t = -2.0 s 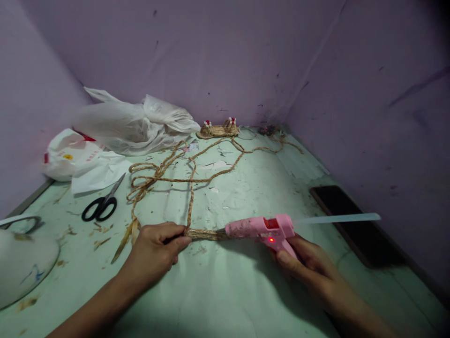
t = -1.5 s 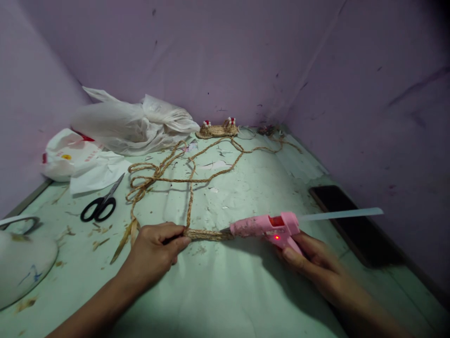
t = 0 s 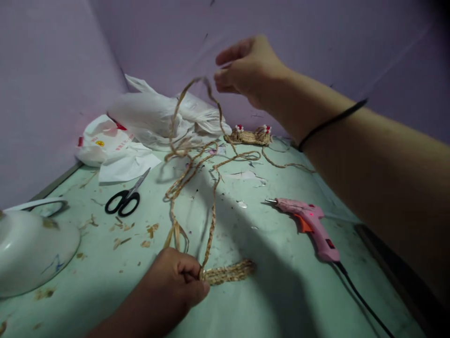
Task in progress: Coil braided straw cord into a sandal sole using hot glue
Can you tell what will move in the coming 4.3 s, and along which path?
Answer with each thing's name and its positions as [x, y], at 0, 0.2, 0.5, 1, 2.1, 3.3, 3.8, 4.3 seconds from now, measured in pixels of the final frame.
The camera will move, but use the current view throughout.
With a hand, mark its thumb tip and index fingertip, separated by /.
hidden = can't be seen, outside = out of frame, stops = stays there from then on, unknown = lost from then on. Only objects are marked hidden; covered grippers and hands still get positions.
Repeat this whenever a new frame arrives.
coiled straw sandal sole: [226, 273] [227, 273] [226, 273] [228, 276] [235, 275] [240, 274] [236, 273] [234, 270]
long braided straw cord: [214, 183] [214, 180] [214, 180] [251, 188] [251, 187] [255, 183] [261, 185] [262, 185]
left hand: [209, 283]/[188, 296] [209, 282]/[189, 295] [207, 284]/[189, 297] [208, 285]/[194, 300] [205, 269]/[209, 261] unknown
right hand: [220, 74]/[219, 75] [221, 113]/[213, 113] [227, 216]/[207, 221] [249, 255]/[240, 259] [253, 251]/[239, 255] [261, 261]/[245, 265] [279, 290]/[250, 279] [252, 284]/[250, 282]

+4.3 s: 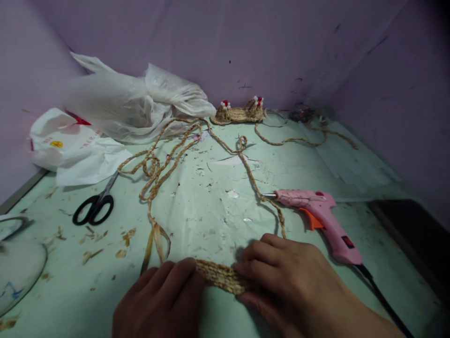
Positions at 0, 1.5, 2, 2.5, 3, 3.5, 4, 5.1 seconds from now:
coiled straw sandal sole: [221, 276] [230, 281] [223, 282] [218, 279] [215, 280] [208, 277] [210, 279] [224, 281]
long braided straw cord: [248, 171] [253, 177] [253, 178] [248, 178] [242, 179] stops
left hand: [186, 288]/[202, 277] [214, 279]/[218, 288] [212, 279]/[218, 283] [209, 284]/[210, 283] [205, 282]/[207, 283] [198, 286]/[201, 278] [198, 284]/[207, 277] [221, 283]/[227, 290]
right hand: [243, 292]/[241, 289] [242, 294]/[239, 282] [240, 298]/[235, 285] [233, 292]/[224, 280] [229, 290]/[222, 285] [228, 288]/[220, 282] [227, 289]/[221, 283] [235, 291]/[237, 298]

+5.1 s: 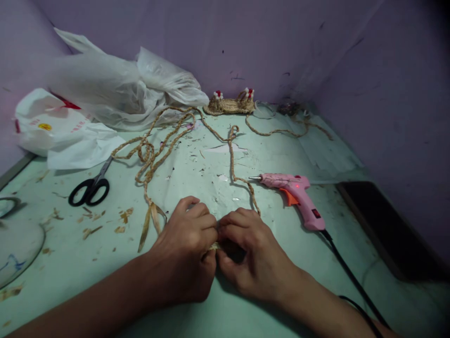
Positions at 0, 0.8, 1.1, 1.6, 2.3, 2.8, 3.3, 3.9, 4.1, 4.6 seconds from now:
pink hot glue gun: [293, 187] [293, 187] [293, 187] [293, 187] [305, 212] [316, 238] [304, 239] [303, 238] [304, 237] [306, 234]
coiled straw sandal sole: [214, 246] [212, 247] [214, 247] [227, 249] [222, 243] [221, 242] [225, 244] [225, 242] [224, 242] [222, 239]
left hand: [212, 248]/[217, 253] [212, 249]/[217, 252] [211, 250]/[211, 251] [211, 249]/[216, 251] [205, 247]/[210, 247] [204, 245]/[212, 246] [209, 247]/[216, 247] [210, 245]/[216, 245] [208, 243]/[214, 243] [208, 239]/[212, 239]
right hand: [223, 253]/[225, 257] [221, 252]/[223, 254] [222, 256]/[222, 242] [306, 210]/[321, 216] unknown

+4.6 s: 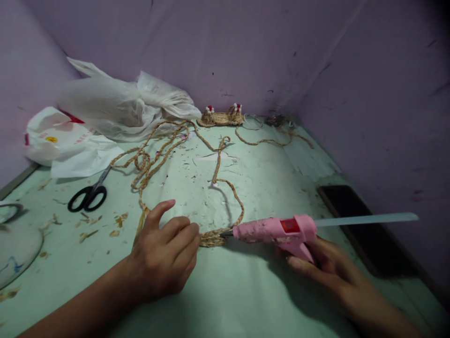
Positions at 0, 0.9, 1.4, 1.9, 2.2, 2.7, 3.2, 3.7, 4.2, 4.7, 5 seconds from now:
pink hot glue gun: [283, 233] [289, 231] [289, 229] [291, 229] [289, 231] [284, 194] [286, 199] stops
coiled straw sandal sole: [209, 239] [208, 236] [207, 232] [209, 230] [209, 229] [196, 246] stops
long braided straw cord: [217, 167] [217, 167] [217, 167] [217, 167] [217, 167] [217, 167] [213, 168] [230, 170] [237, 176] stops
left hand: [196, 239]/[200, 240] [194, 237]/[200, 238] [194, 232]/[199, 235] [196, 231]/[201, 233] [197, 229]/[200, 232] [185, 247]/[189, 253] [182, 246]/[185, 257] [181, 244]/[182, 259] [181, 248]/[180, 261] [181, 247]/[182, 259] [183, 249]/[184, 256]
right hand: [284, 255]/[278, 256] [290, 254]/[279, 246] [295, 253]/[289, 251] [298, 252]/[289, 251] [301, 259]/[293, 253] [291, 203]/[295, 211] [221, 221]/[216, 233] [230, 228]/[218, 234] [232, 233]/[222, 238] [229, 241]/[221, 247] [229, 247]/[219, 247]

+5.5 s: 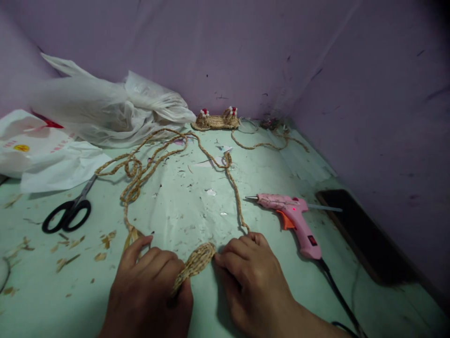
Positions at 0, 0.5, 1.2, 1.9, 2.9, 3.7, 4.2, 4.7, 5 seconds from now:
coiled straw sandal sole: [193, 263] [197, 262] [196, 264] [188, 273] [189, 271] [196, 264] [212, 278] [218, 262] [210, 268]
long braided straw cord: [235, 190] [232, 196] [230, 192] stops
left hand: [181, 270]/[184, 284] [182, 274]/[184, 284] [182, 278]/[183, 286] [183, 280]/[188, 284] [185, 279]/[189, 286] [184, 279]/[186, 276] [210, 287]/[208, 276] [216, 300]/[207, 273] [201, 293]/[207, 269]
right hand: [224, 274]/[217, 274] [224, 264]/[213, 259] [213, 267]/[193, 260] [199, 269]/[193, 271] [197, 272]/[190, 273] [210, 269]/[203, 219] [211, 283]/[208, 270] [222, 265]/[213, 258] [219, 286]/[206, 248]

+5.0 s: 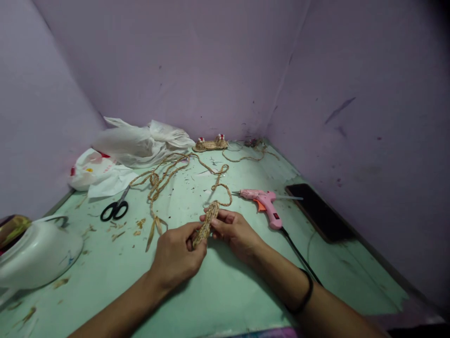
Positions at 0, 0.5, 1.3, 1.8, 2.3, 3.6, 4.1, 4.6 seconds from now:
coiled straw sandal sole: [206, 224] [198, 229] [204, 230] [204, 229] [204, 228] [202, 231] [203, 229] [192, 223]
left hand: [202, 240]/[205, 232] [192, 234]/[193, 231] [196, 239]/[198, 242] [194, 235]/[195, 243] [198, 234]/[196, 245] [195, 238]/[197, 237] [193, 240]/[197, 240] [189, 229]/[189, 228]
right hand: [209, 221]/[204, 214] [213, 246]/[227, 253] [215, 226]/[207, 212] [216, 228]/[206, 209] [216, 227]/[206, 210] [210, 229]/[205, 212] [211, 230]/[204, 211] [231, 221]/[229, 216]

